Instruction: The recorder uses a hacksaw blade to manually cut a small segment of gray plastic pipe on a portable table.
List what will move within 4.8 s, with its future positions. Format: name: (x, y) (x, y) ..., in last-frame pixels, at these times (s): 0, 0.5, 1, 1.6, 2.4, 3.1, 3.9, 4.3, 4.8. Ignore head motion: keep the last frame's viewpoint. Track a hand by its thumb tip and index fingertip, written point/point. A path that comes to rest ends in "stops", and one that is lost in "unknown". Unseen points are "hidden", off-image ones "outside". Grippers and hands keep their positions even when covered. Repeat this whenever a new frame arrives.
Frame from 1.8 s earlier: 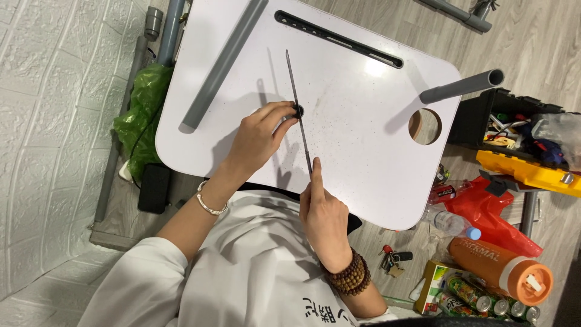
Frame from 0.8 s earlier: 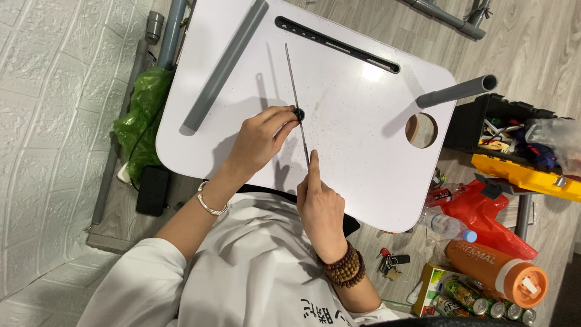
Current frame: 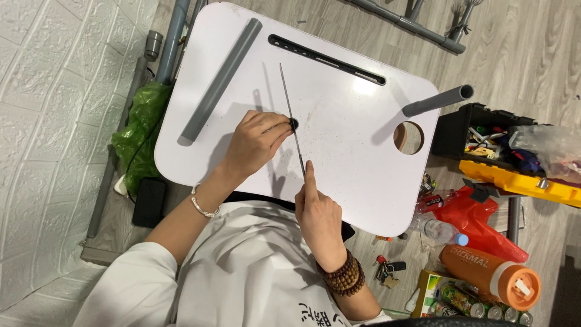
hacksaw blade: (293, 124) (292, 120) (288, 124) (288, 125) (290, 124) (287, 123) (288, 120) (287, 114) (287, 114)
left hand: (290, 132)/(289, 127) (288, 134)/(289, 127) (284, 133)/(285, 127) (286, 137)/(285, 129) (287, 133)/(285, 121) (279, 134)/(284, 131) stops

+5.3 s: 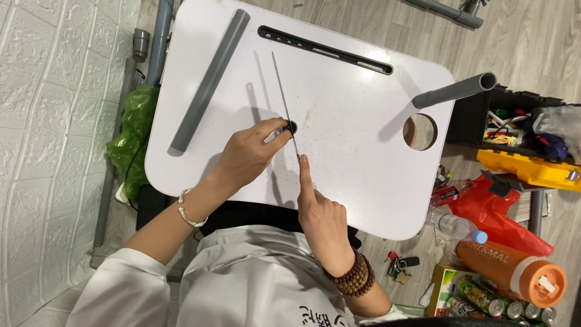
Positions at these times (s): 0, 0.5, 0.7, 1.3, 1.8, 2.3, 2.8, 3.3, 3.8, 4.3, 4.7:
hacksaw blade: (287, 112) (287, 112) (290, 123) (288, 118) (287, 112) (284, 109) (284, 110) (286, 112) (286, 117) (289, 123) (289, 123)
right hand: (308, 196)/(310, 157) (307, 195)/(310, 157) (309, 206)/(313, 169) (306, 201)/(310, 161) (303, 196)/(309, 156) (306, 196)/(308, 154) (306, 199)/(308, 156) (308, 200)/(309, 156) (310, 207)/(311, 164) (309, 211)/(313, 168) (310, 212)/(311, 170)

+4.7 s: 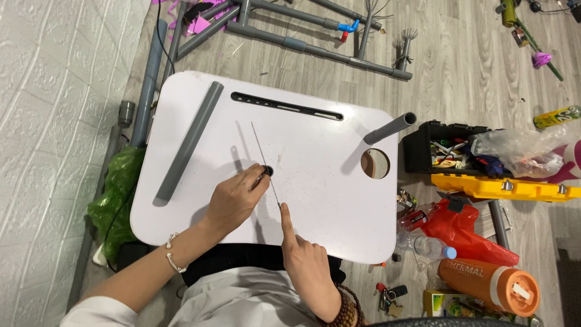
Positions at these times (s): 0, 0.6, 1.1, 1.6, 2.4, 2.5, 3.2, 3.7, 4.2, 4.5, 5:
hacksaw blade: (267, 168) (264, 157) (260, 158) (262, 169) (259, 163) (262, 172) (263, 167) (257, 171) stops
left hand: (260, 181)/(264, 174) (260, 187)/(263, 182) (261, 185)/(264, 180) (257, 184)/(262, 177) (256, 186)/(261, 178) (256, 185)/(261, 177) (266, 184)/(281, 161) (264, 191)/(262, 177) (265, 190)/(257, 178) stops
right hand: (294, 246)/(291, 206) (288, 230)/(288, 192) (287, 236)/(283, 197) (291, 251)/(286, 209) (288, 241)/(283, 203) (291, 253)/(286, 210) (300, 236)/(293, 197) (305, 229)/(292, 196) (310, 224)/(296, 192) stops

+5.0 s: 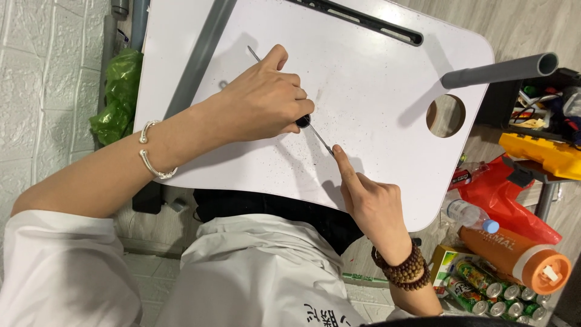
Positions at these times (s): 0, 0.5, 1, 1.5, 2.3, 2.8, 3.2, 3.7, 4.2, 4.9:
hacksaw blade: (294, 107) (306, 111) (302, 102) (302, 102) (296, 105) (295, 103) (298, 110) stops
left hand: (297, 133)/(290, 114) (288, 136)/(322, 93) (307, 142)/(298, 109) (306, 138)/(301, 116) stops
right hand: (345, 182)/(339, 146) (360, 185)/(355, 155) (337, 175)/(338, 159) (333, 174)/(335, 160) (338, 173)/(338, 158) (338, 172)/(339, 160) (342, 177)/(343, 167) (340, 174)/(338, 164) (337, 174)/(335, 164) (342, 175)/(345, 167)

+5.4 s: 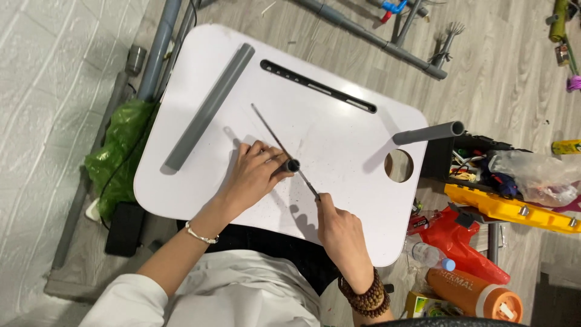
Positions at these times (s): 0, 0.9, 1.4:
hacksaw blade: (286, 152) (292, 164) (291, 162)
right hand: (319, 207)/(322, 204) (323, 218)/(327, 218) (321, 217)/(324, 218)

